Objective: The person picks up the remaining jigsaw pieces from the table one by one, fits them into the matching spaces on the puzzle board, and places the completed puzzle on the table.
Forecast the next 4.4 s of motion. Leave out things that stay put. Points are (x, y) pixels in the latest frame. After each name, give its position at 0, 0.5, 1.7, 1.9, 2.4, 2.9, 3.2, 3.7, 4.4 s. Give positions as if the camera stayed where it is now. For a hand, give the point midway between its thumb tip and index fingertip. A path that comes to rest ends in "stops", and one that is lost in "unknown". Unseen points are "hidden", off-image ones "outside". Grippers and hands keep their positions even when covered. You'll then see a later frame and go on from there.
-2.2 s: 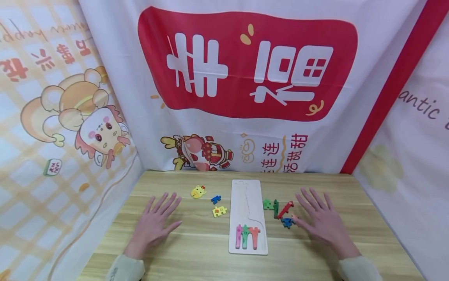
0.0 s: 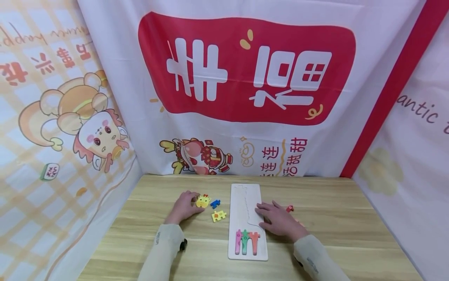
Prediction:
yellow giraffe head puzzle piece: (203, 201) (204, 203) (215, 194) (223, 193) (237, 192) stops
left hand: (200, 201) (200, 203) (212, 195) (220, 194) (234, 192) stops

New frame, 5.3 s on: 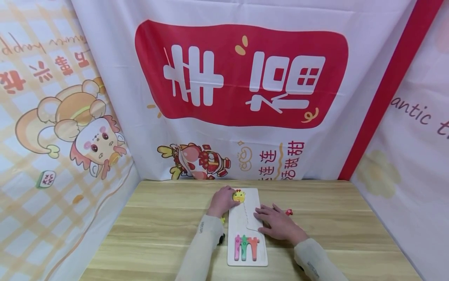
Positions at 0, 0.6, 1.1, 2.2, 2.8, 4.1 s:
left hand: (235, 197) (233, 196) (225, 197) (215, 223) stops

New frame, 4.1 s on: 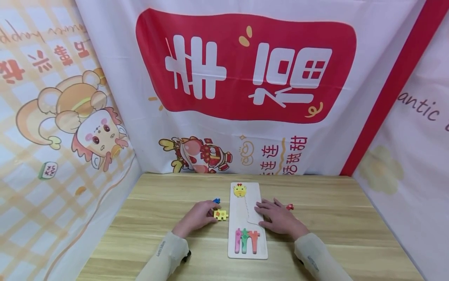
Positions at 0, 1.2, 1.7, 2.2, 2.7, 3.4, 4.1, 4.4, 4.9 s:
small blue puzzle piece: (217, 201) (217, 203) (215, 202) (217, 198) (224, 195) (228, 195) (231, 195) (234, 195) (240, 198)
left hand: (217, 214) (217, 203) (215, 203) (217, 199) (224, 196) (228, 196) (230, 196) (233, 195) (238, 199)

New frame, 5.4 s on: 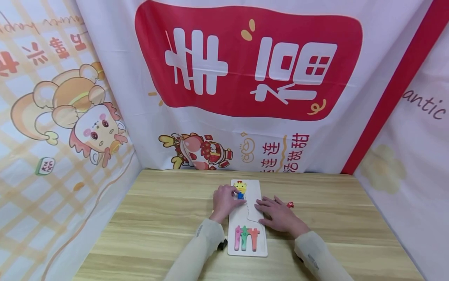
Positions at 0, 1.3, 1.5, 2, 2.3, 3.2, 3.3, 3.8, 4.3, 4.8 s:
left hand: (239, 196) (239, 196) (239, 196) (237, 197) (237, 197) (233, 200) (232, 203) (231, 208) stops

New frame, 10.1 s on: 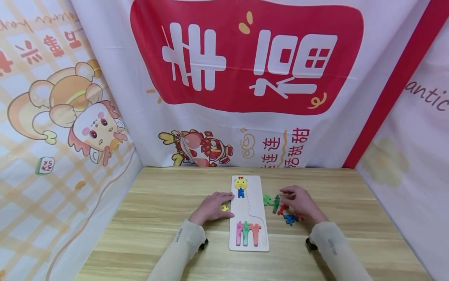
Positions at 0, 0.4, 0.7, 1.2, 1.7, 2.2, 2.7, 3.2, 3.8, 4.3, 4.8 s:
light green puzzle piece: (268, 201) (268, 200) (268, 200) (265, 194) (265, 193) (288, 190) (300, 192) stops
small pink puzzle piece: (300, 217) (300, 217) (300, 217) (300, 217) (300, 217) (300, 217) (300, 217) (300, 217) (299, 215) (299, 211) (291, 204)
right hand: (277, 195) (263, 200) (262, 199) (261, 193) (260, 191) (282, 188) (295, 192) (296, 195) (294, 214) (294, 212) (286, 205)

